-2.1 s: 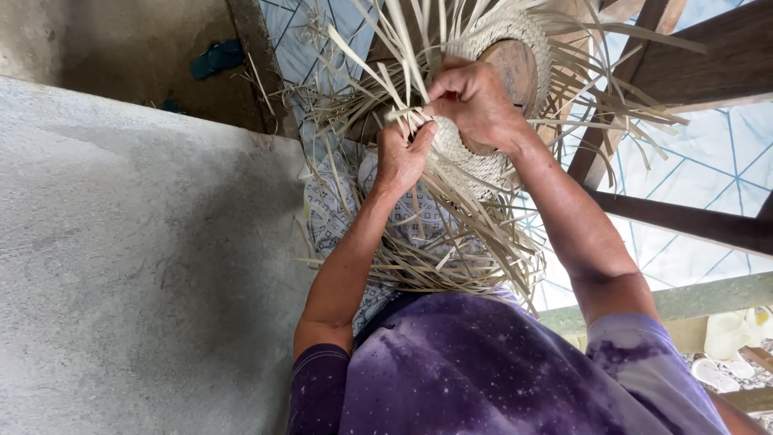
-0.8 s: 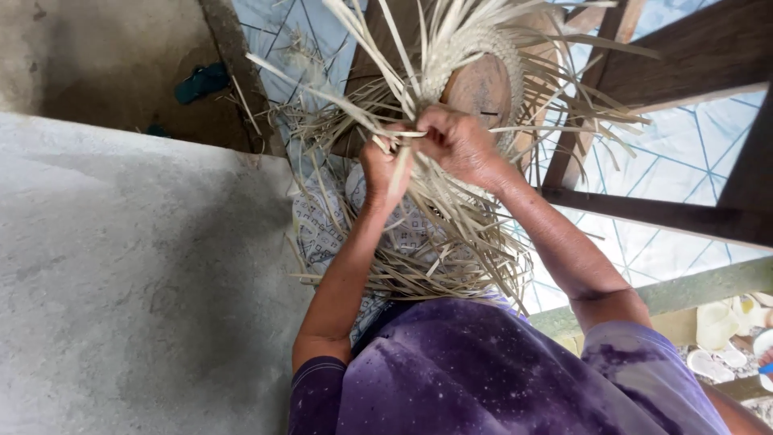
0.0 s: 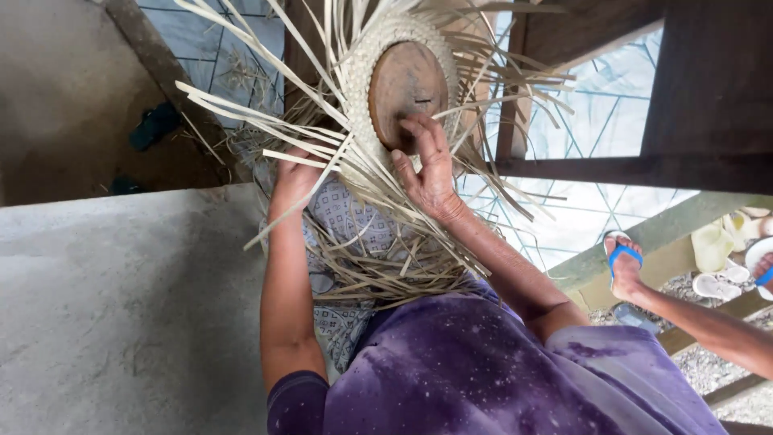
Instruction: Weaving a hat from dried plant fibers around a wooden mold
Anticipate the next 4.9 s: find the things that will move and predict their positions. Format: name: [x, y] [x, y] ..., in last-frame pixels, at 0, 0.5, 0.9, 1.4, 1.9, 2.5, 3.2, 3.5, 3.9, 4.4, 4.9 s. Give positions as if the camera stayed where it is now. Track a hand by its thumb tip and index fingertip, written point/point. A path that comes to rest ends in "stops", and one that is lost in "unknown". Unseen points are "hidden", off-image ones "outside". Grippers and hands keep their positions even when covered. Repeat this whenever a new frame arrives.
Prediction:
partly woven straw hat on a round wooden mold: [399, 103] [400, 94] [394, 88] [395, 111] [399, 120] [387, 118] [389, 117] [391, 121] [384, 129] stops
left hand: [324, 151]/[330, 139] [346, 86]/[353, 79] [356, 115]/[362, 111] [334, 114]/[341, 113] [265, 227]/[269, 217] [321, 198]/[325, 199] [343, 191]/[344, 193] [337, 193]/[340, 195] [336, 193]/[338, 197] [330, 197]/[331, 211] [329, 192]/[328, 185]
right hand: [392, 149]/[401, 118] [415, 91]/[423, 113] [411, 73]/[417, 91] [408, 99]/[412, 121] [420, 107]/[426, 134] [413, 101]/[422, 131] [349, 139]/[367, 160] [374, 166]/[384, 164] [335, 199]/[332, 206] [321, 199]/[322, 194] [316, 200]/[313, 198]

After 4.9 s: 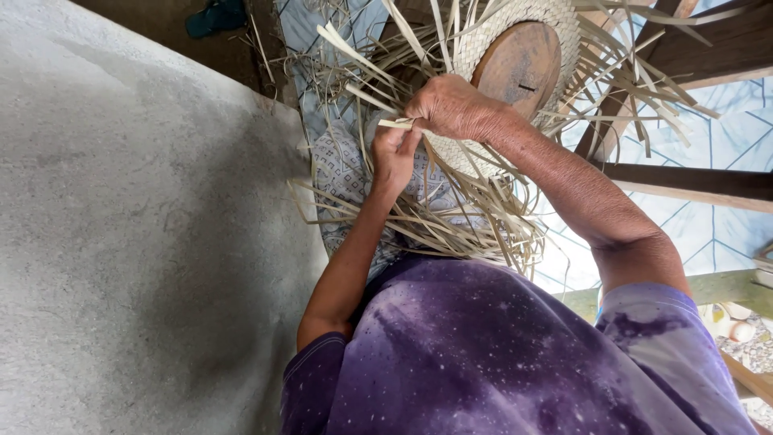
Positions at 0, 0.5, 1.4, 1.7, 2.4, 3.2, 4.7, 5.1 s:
left hand: [420, 129]/[422, 122] [426, 130]/[427, 124] [429, 134]/[429, 129] [429, 128]/[425, 137] [425, 125]/[425, 121] [435, 127]/[435, 122] [431, 123]/[435, 118] [440, 121]/[439, 122]
right hand: [407, 131]/[405, 128] [430, 145]/[422, 141] [415, 118]/[414, 122] [404, 121]/[409, 116] [416, 119]/[413, 110] [435, 118]/[440, 113] [435, 126]/[434, 125] [415, 99]/[411, 93]

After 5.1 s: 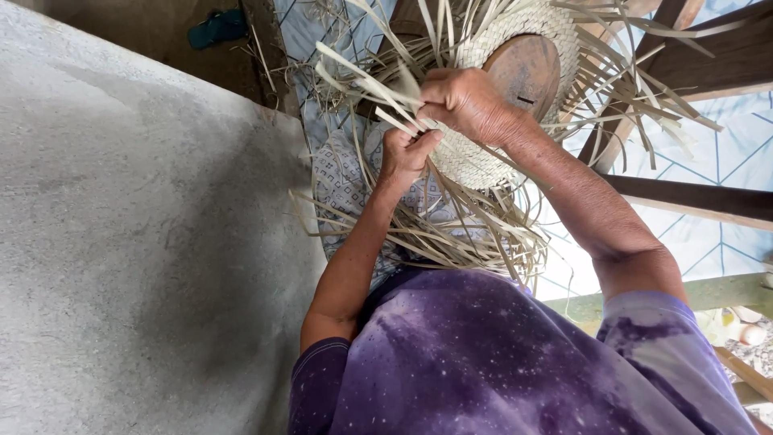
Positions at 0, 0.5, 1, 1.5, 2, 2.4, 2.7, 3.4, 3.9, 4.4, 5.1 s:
left hand: [439, 136]/[439, 136] [433, 127]/[435, 130] [441, 132]/[442, 123] [447, 125]/[443, 119] [447, 123]/[445, 117] [446, 122]/[443, 122] [443, 119]/[443, 117] [455, 115]/[451, 117] [451, 114]/[439, 105] [420, 109]/[433, 113] [414, 144]/[413, 138]
right hand: [414, 115]/[410, 108] [444, 140]/[448, 142] [441, 102]/[436, 117] [446, 131]/[434, 120] [453, 132]/[453, 134] [433, 107]/[434, 109] [443, 104]/[445, 109] [476, 181]/[475, 192] [447, 123]/[437, 103] [415, 171]/[411, 171] [443, 128]/[448, 146]

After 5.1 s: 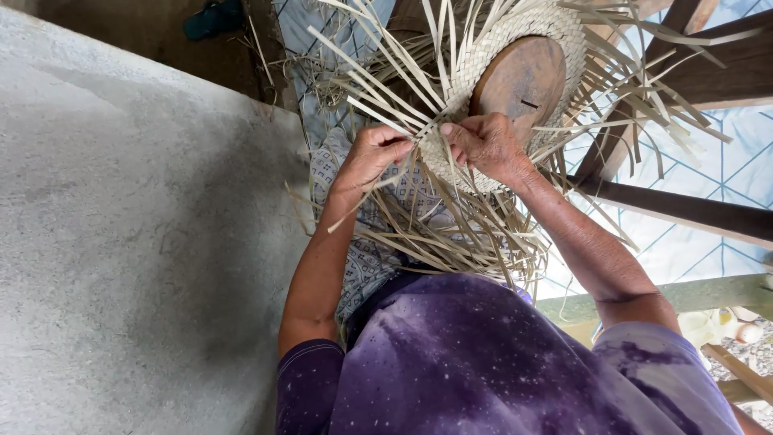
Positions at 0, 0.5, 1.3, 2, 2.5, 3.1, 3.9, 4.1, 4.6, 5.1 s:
left hand: [413, 145]/[413, 139] [416, 149]/[420, 139] [415, 150]/[414, 136] [428, 146]/[422, 133] [420, 141]/[423, 143] [427, 142]/[419, 138] [421, 136]/[423, 140] [430, 136]/[429, 132] [435, 133]/[437, 134] [437, 133]/[437, 121]
right hand: [443, 129]/[448, 148] [440, 126]/[432, 119] [416, 127]/[411, 135] [404, 130]/[411, 129] [418, 125]/[418, 132] [419, 128]/[412, 116] [430, 146]/[436, 150] [427, 142]/[433, 147] [420, 125]/[427, 131] [424, 118]/[422, 117]

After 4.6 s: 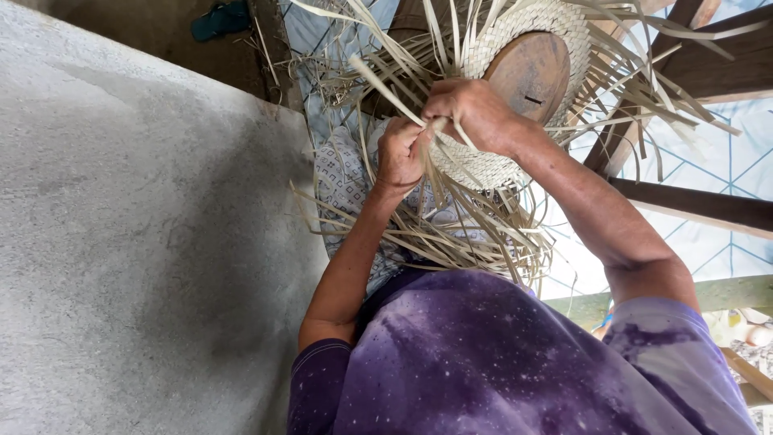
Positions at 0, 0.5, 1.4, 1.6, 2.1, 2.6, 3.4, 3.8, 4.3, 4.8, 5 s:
left hand: [438, 129]/[440, 131] [441, 129]/[440, 117] [446, 119]/[452, 109] [444, 114]/[448, 106] [455, 117]/[455, 106] [447, 113]/[446, 120] [455, 114]/[451, 113] [477, 107]/[467, 95] [455, 120]/[444, 109] [453, 104]/[445, 111] [451, 114]/[441, 109]
right hand: [423, 122]/[430, 127] [427, 114]/[426, 113] [451, 99]/[434, 93] [449, 111]/[437, 99] [462, 112]/[459, 121] [446, 95]/[438, 92] [485, 165]/[469, 177] [464, 126]/[457, 104] [442, 123]/[455, 114] [403, 179]/[402, 171] [408, 169]/[391, 161]

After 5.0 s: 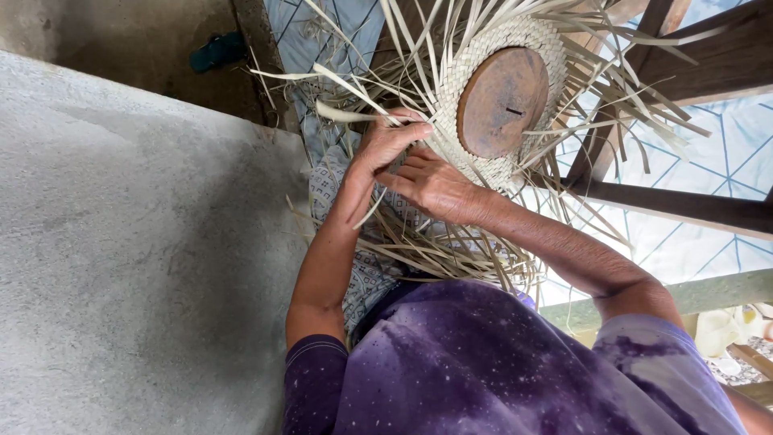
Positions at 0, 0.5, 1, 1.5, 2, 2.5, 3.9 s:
left hand: [435, 131]/[426, 126] [411, 153]/[408, 149] [409, 154]/[413, 142] [408, 155]/[410, 149] [403, 150]/[405, 162] [411, 146]/[412, 141] [417, 142]/[418, 134]
right hand: [396, 186]/[379, 179] [442, 137]/[436, 124] [440, 96]/[451, 138] [394, 145]/[394, 144] [392, 140]/[404, 139] [404, 141]/[412, 141] [403, 118]/[406, 127]

